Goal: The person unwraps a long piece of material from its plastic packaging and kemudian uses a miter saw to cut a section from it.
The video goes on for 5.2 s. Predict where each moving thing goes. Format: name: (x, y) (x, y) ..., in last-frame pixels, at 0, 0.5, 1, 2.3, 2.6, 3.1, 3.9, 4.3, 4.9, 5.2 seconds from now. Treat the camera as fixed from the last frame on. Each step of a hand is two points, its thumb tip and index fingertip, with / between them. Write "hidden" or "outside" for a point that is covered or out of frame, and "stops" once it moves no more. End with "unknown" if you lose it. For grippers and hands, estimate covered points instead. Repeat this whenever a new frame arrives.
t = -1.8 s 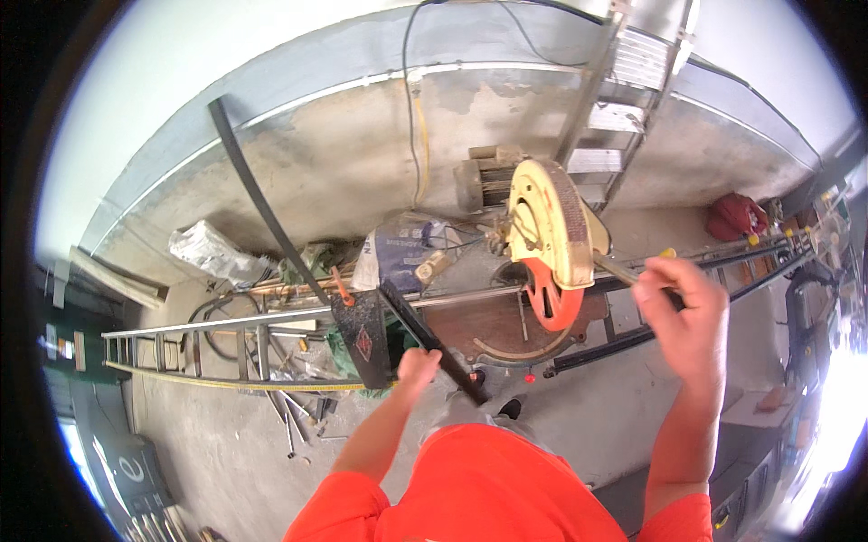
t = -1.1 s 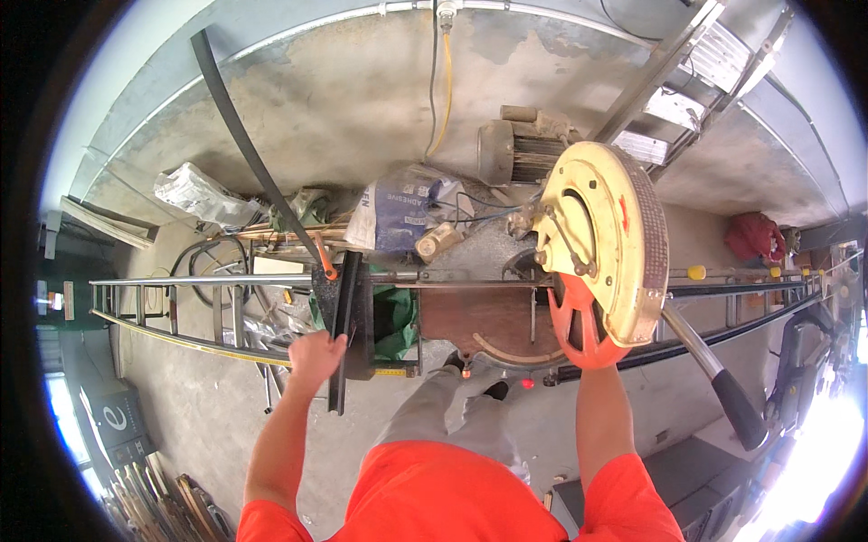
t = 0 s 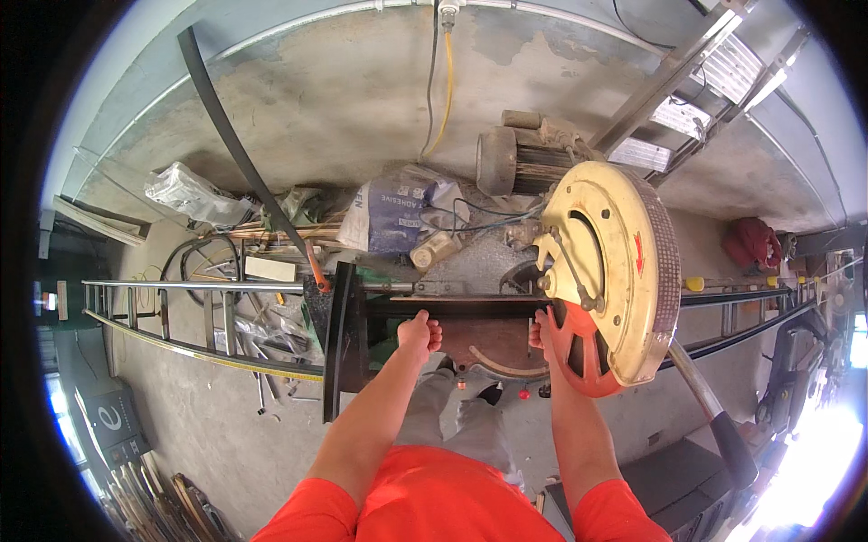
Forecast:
yellow miter saw head with lever handle: (612, 271) (612, 271) (592, 318) (582, 323) (632, 349) (610, 268) stops
long black profile bar: (534, 308) (539, 314) (520, 323) (683, 352) (746, 368) (701, 320) (545, 314) (531, 307) (539, 312) (542, 319)
short black profile piece: hidden hidden hidden hidden (448, 310) (327, 332) (332, 331) (329, 339) stops
left hand: (427, 312)/(436, 323) (444, 310)/(448, 314) (443, 309)/(447, 308) (443, 302)/(447, 306) (445, 314)/(450, 325) (324, 346)/(313, 346) (374, 355)/(357, 364) (435, 335)/(429, 349) (440, 308)/(441, 311) (439, 311)/(439, 308)
right hand: (538, 311)/(538, 317) (685, 321)/(677, 324) (618, 472)/(630, 440) (585, 465)/(596, 456) (662, 471)/(685, 446) (674, 329)/(664, 330) (567, 307)/(558, 306) (547, 308)/(546, 309) (579, 319)/(564, 321) (779, 417)/(765, 390)

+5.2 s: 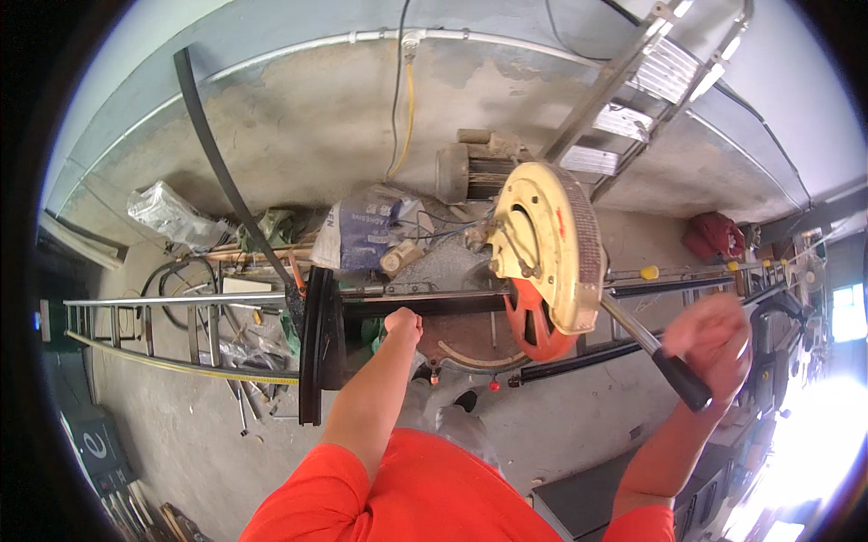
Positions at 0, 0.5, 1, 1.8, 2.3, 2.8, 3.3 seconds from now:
yellow miter saw head with lever handle: (548, 251) (528, 302) (517, 305) (554, 284) (548, 250) stops
long black profile bar: (496, 302) (478, 307) (597, 297) (678, 304) (646, 294) (620, 291) (497, 306)
short black profile piece: hidden hidden hidden (417, 307) (314, 335) (306, 345) (304, 346)
left hand: (408, 315)/(407, 312) (408, 312)/(408, 309) (408, 315)/(405, 312) (406, 311)/(403, 316) (325, 340)/(316, 343) (309, 344)/(299, 349) (381, 357)/(370, 363)
right hand: (719, 341)/(696, 320) (551, 444)/(561, 432) (531, 420)/(536, 425) (617, 420)/(627, 394) (636, 306)/(625, 306) (547, 283)/(538, 284) (545, 306)/(525, 304)

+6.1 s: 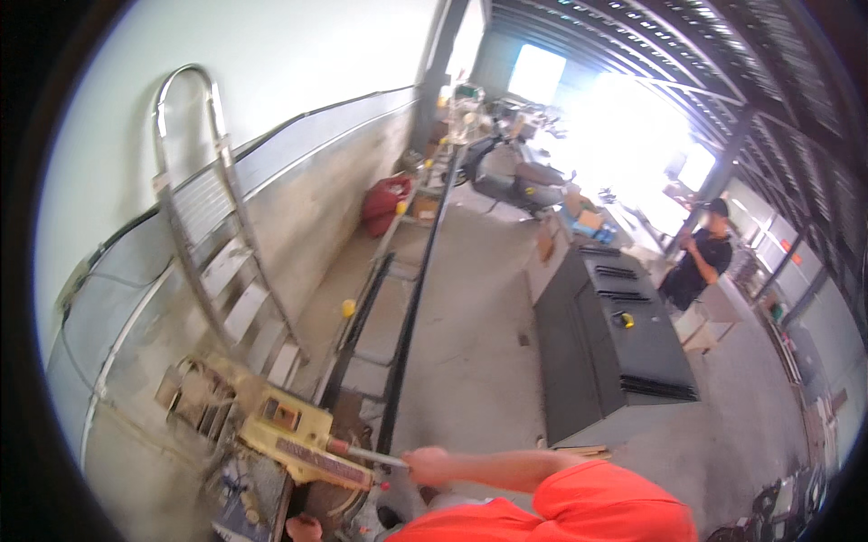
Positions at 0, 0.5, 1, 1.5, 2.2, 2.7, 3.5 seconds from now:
yellow miter saw head with lever handle: (301, 444) (242, 427) stops
short black profile piece: (298, 499) (311, 515) (381, 494) (375, 417) (309, 359) (288, 354) (474, 431)
left hand: (294, 511)/(299, 514) (306, 521)/(315, 524) (380, 539)/(387, 538) outside outside outside outside
right hand: (413, 473)/(410, 465) (291, 416)/(291, 379) (424, 483)/(423, 478) (413, 413)/(417, 412) (363, 349)/(376, 348) (330, 339)/(350, 345) (496, 465)/(495, 475)

